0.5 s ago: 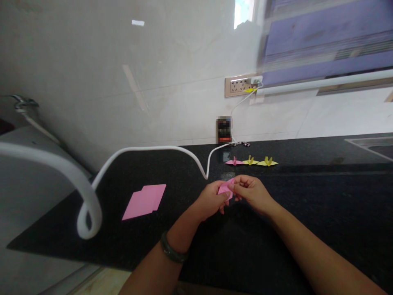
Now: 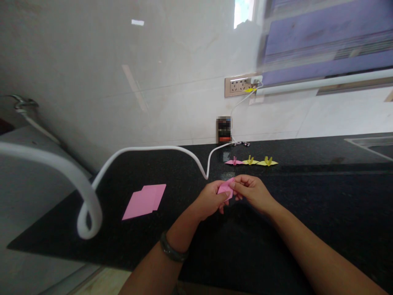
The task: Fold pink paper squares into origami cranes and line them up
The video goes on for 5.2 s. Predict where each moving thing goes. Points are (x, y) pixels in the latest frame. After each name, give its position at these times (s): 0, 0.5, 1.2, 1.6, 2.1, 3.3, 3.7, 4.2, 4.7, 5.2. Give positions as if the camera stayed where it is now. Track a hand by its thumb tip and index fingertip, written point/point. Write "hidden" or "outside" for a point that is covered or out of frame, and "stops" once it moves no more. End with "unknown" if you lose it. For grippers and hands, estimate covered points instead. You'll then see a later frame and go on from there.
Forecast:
left hand: (232, 194)/(233, 191) (232, 194)/(234, 191) (233, 194)/(234, 193) (230, 191)/(231, 186) (228, 192)/(229, 179) (230, 198)/(235, 190) (225, 196)/(228, 182) (219, 179)/(220, 180) (223, 181)/(225, 183) (223, 182)/(226, 184)
right hand: (232, 184)/(231, 187) (233, 184)/(232, 189) (235, 179)/(233, 189) (236, 179)/(235, 187) (231, 189)/(233, 194) (236, 179)/(234, 181) (231, 186)/(231, 186) (228, 188)/(233, 196) (229, 185)/(229, 188) (228, 186)/(230, 187)

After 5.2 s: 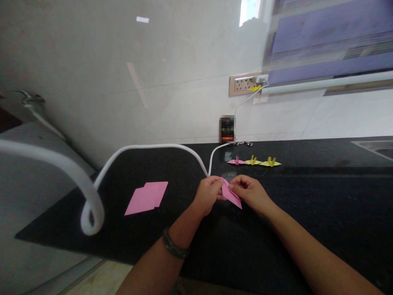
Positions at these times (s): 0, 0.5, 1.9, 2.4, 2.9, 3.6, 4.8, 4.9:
partly folded pink origami paper: (230, 193) (225, 190) (228, 183) (232, 189) (232, 188) (233, 188) (234, 192) (235, 192)
left hand: (225, 181)/(228, 184) (222, 178)/(222, 179) (226, 180)/(228, 177) (233, 188)/(233, 180) (233, 188)/(232, 181) (233, 189)/(233, 182) (235, 191)/(235, 185) (236, 191)/(235, 185)
right hand: (230, 186)/(231, 187) (227, 190)/(229, 188) (235, 184)/(233, 185) (235, 185)/(232, 182) (238, 180)/(234, 180) (240, 176)/(234, 179) (238, 179)/(238, 190) (240, 176)/(240, 189)

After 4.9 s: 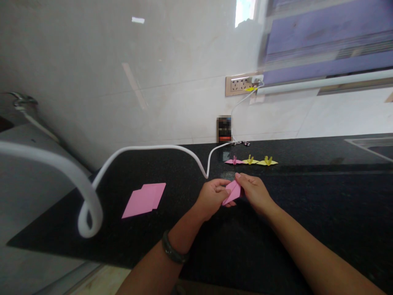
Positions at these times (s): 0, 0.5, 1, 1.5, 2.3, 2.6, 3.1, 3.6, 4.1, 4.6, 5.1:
partly folded pink origami paper: (233, 192) (232, 191) (232, 192) (234, 190) (227, 185) (228, 187) (229, 186) (240, 177) (231, 185) (231, 190) (235, 188)
left hand: (233, 190)/(233, 185) (232, 190)/(231, 183) (233, 192)/(232, 181) (233, 191)/(232, 181) (231, 188)/(224, 175) (233, 189)/(224, 175) (233, 190)/(225, 175) (227, 183)/(230, 184) (231, 186)/(232, 194) (232, 190)/(233, 198) (234, 191)/(234, 198)
right hand: (238, 175)/(238, 189) (229, 187)/(229, 187) (231, 182)/(231, 190) (230, 184)/(229, 188) (229, 185)/(230, 184) (229, 185)/(230, 180) (229, 184)/(229, 187) (242, 173)/(241, 175) (231, 183)/(229, 185) (233, 180)/(232, 185) (241, 173)/(235, 178)

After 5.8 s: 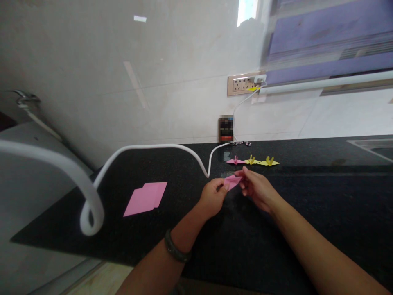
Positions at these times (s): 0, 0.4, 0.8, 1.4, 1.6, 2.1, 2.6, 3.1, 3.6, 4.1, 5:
left hand: (230, 186)/(233, 187) (222, 178)/(223, 176) (230, 186)/(228, 176) (227, 182)/(226, 181) (227, 182)/(226, 181) (227, 181)/(229, 180) (228, 181)/(230, 182) (227, 181)/(230, 182) (226, 180)/(230, 182) (227, 182)/(230, 183) (227, 184)/(231, 185)
right hand: (245, 170)/(236, 175) (235, 182)/(233, 180) (237, 180)/(232, 178) (231, 186)/(231, 175) (234, 182)/(231, 176) (238, 176)/(234, 179) (236, 179)/(233, 181) (237, 179)/(233, 183) (236, 180)/(233, 182) (238, 179)/(234, 184) (239, 182)/(233, 177)

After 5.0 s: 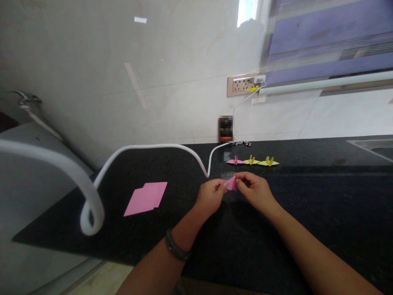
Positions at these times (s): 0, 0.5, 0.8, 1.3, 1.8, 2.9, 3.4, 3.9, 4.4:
left hand: (227, 184)/(230, 185) (227, 183)/(230, 183) (233, 191)/(232, 185) (231, 188)/(229, 193) (231, 187)/(232, 191) (231, 186)/(233, 190) (230, 185)/(230, 184) (223, 177)/(227, 180) (226, 181)/(231, 185)
right hand: (238, 182)/(233, 177) (237, 184)/(233, 183) (240, 182)/(235, 181) (238, 185)/(231, 185) (239, 186)/(230, 185) (235, 185)/(226, 186) (234, 185)/(226, 185) (234, 185)/(225, 180) (232, 186)/(228, 191)

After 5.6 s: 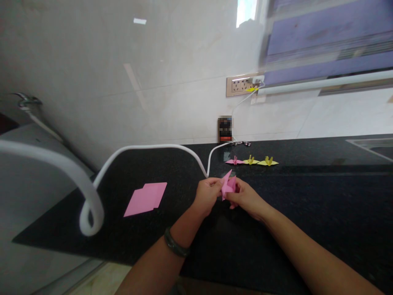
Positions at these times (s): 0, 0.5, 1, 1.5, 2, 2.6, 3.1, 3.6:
right hand: (225, 195)/(223, 186) (224, 194)/(222, 185) (224, 193)/(222, 185) (224, 195)/(221, 183) (229, 183)/(227, 183) (230, 186)/(227, 184) (231, 187)/(228, 177) (231, 181)/(225, 179)

